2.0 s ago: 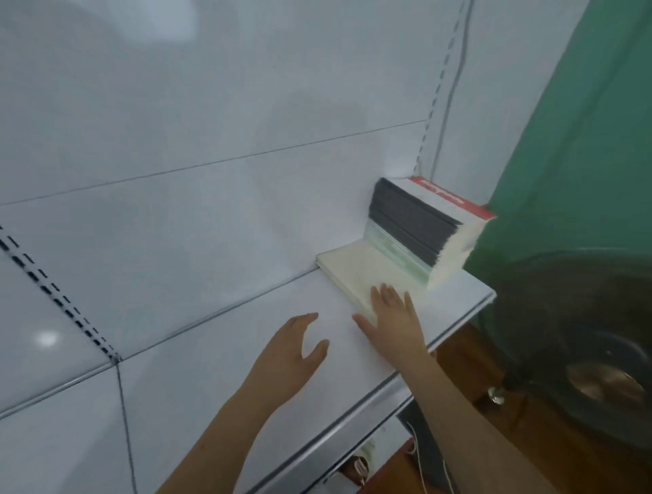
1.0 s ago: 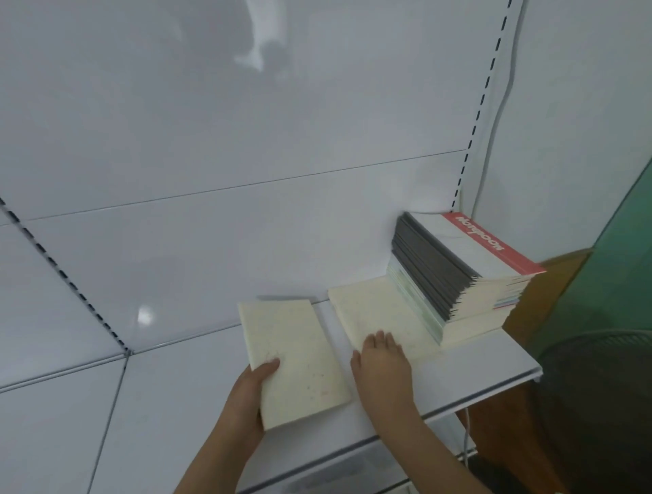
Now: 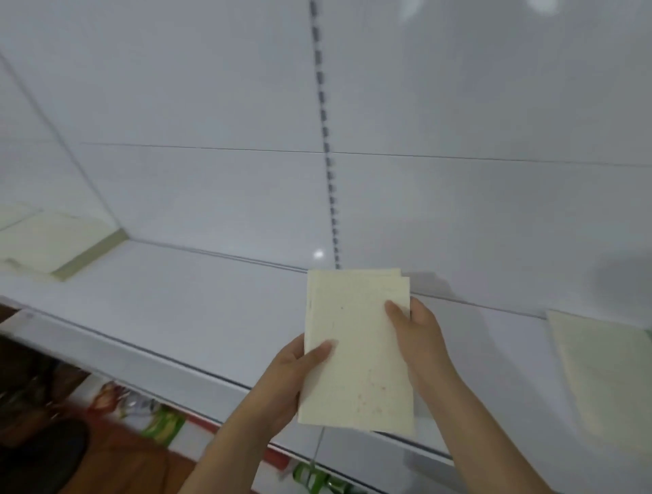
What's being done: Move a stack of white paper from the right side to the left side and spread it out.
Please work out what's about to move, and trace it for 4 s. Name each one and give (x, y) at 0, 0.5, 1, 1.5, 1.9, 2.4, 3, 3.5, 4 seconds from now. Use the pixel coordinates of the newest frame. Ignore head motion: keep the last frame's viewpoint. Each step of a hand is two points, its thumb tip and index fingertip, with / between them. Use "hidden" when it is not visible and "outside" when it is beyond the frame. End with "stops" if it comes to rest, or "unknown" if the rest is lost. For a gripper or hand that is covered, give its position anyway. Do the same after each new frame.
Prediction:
cream paper booklets with reddish specks: (358, 349) (150, 313) (31, 292) (8, 246) (22, 233) (28, 235) stops
left hand: (329, 342)/(335, 336) (88, 347)/(103, 341) outside outside outside outside/(5, 238) outside/(20, 199) outside/(61, 321) (81, 477)/(188, 430)
right hand: (390, 301)/(383, 300) (172, 268)/(168, 267) (57, 254)/(53, 258) (44, 218)/(35, 221) (28, 209)/(46, 216) (6, 205)/(50, 215) (12, 179)/(55, 177) (5, 268)/(61, 252) (96, 465)/(192, 489)

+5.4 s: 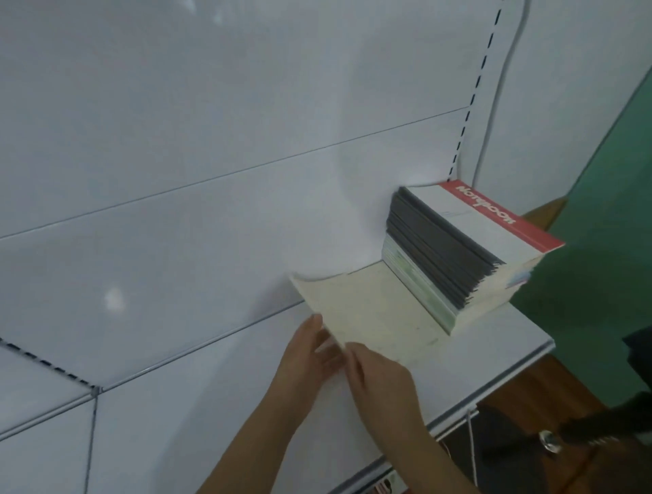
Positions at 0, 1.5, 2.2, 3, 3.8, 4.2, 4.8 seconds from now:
cream paper booklets with green specks: (369, 312) outside hidden outside outside outside outside
left hand: (324, 321)/(335, 318) outside unknown
right hand: (341, 352)/(342, 360) (113, 389)/(117, 373) outside outside outside outside unknown

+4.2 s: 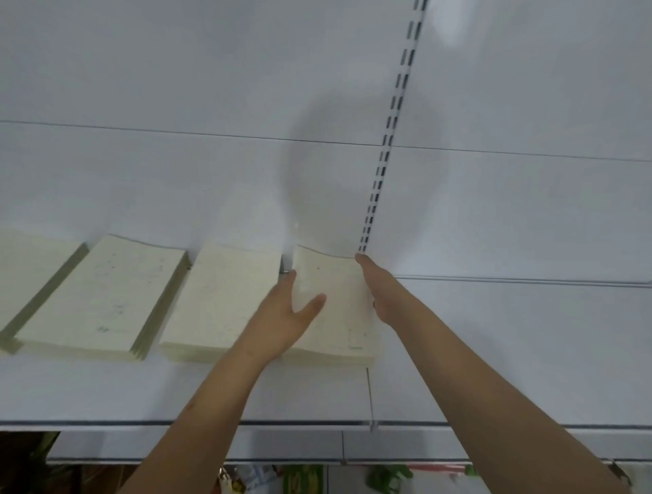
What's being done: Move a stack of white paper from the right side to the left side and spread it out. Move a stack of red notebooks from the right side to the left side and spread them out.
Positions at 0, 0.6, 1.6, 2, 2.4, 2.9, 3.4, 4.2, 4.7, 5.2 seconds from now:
red-striped notebooks: hidden outside outside outside outside outside outside outside outside (470, 315)
left hand: (328, 293)/(309, 270) outside outside outside outside outside outside outside (614, 432)/(606, 411) (455, 366)/(410, 334)
right hand: (353, 250)/(358, 265) outside outside outside outside outside outside outside (630, 322)/(622, 330) (471, 283)/(473, 293)

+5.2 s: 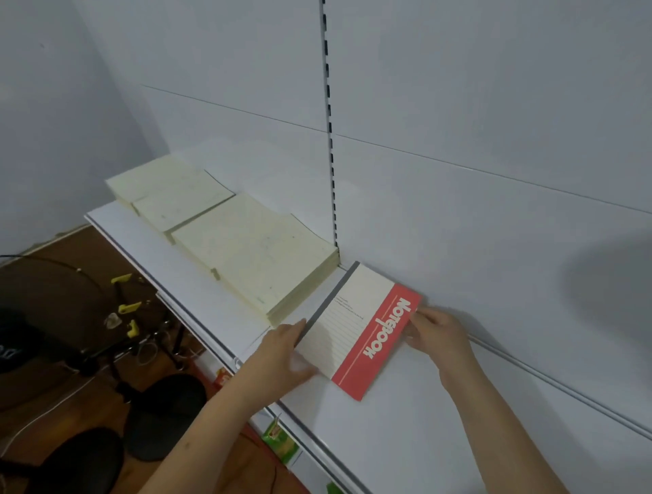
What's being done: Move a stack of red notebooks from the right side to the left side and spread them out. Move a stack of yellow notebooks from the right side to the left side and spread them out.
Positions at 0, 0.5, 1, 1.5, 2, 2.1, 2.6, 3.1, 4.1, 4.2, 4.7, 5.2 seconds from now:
red-striped notebooks: (359, 329) (361, 327) (352, 323) (352, 315) stops
left hand: (318, 365)/(307, 317) (312, 342)/(323, 309) (315, 346)/(323, 301) unknown
right hand: (409, 314)/(401, 323) (388, 309)/(377, 311) (393, 285)/(403, 295) unknown

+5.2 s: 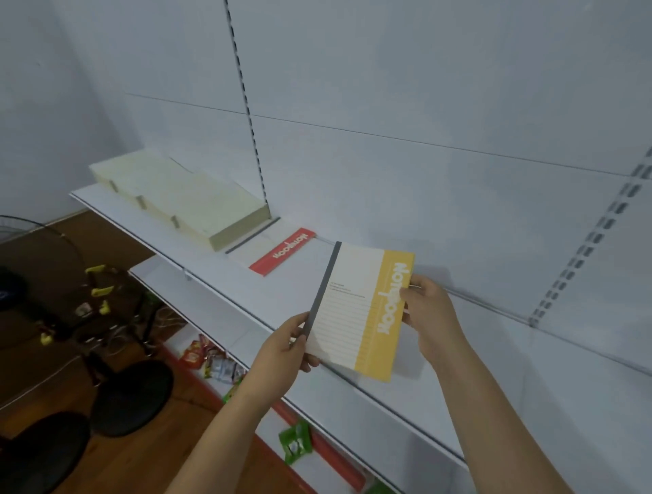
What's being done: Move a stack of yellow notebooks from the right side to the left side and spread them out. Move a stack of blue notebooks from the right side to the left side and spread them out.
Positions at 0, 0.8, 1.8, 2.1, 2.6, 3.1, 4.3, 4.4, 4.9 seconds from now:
yellow-striped notebooks: (360, 309) (327, 274) (322, 270) stops
blue-striped notebooks: hidden hidden hidden hidden hidden hidden outside outside (640, 491)
left hand: (299, 331)/(314, 310) (299, 289)/(301, 256) (393, 315)/(408, 268) outside unknown
right hand: (402, 293)/(392, 281) (357, 258)/(352, 259) (452, 206)/(493, 209) outside unknown

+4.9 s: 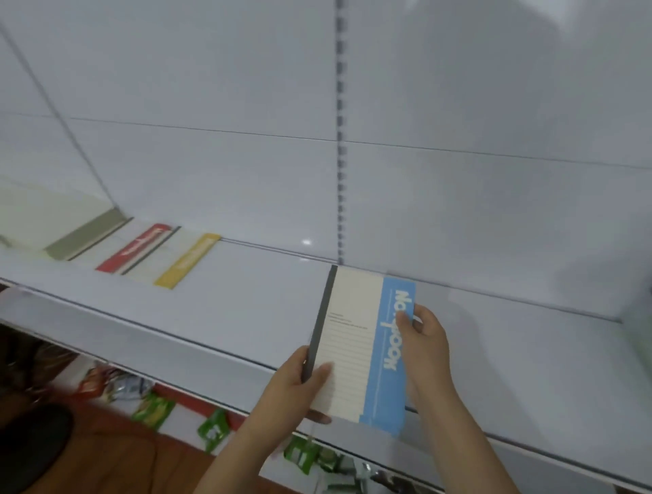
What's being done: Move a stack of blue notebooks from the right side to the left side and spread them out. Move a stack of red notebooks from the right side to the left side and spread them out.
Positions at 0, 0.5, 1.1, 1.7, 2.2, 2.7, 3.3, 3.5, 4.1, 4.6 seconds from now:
blue-striped notebooks: (364, 346) (227, 321) (234, 281) (244, 278) (245, 273) (245, 273) hidden hidden hidden hidden
red-striped notebook: outside outside outside outside outside outside outside outside (645, 310) (634, 342)
left hand: (328, 360)/(332, 356) (164, 349)/(179, 341) (196, 303)/(192, 269) (203, 292)/(210, 262) (234, 288)/(248, 255) (396, 407)/(432, 364) outside outside (642, 308)/(651, 291) (633, 298)/outside
right hand: (399, 311)/(395, 308) (258, 287)/(253, 283) (262, 251)/(272, 256) (256, 246)/(267, 249) (274, 227)/(302, 224) (526, 329)/(592, 324) outside outside outside outside

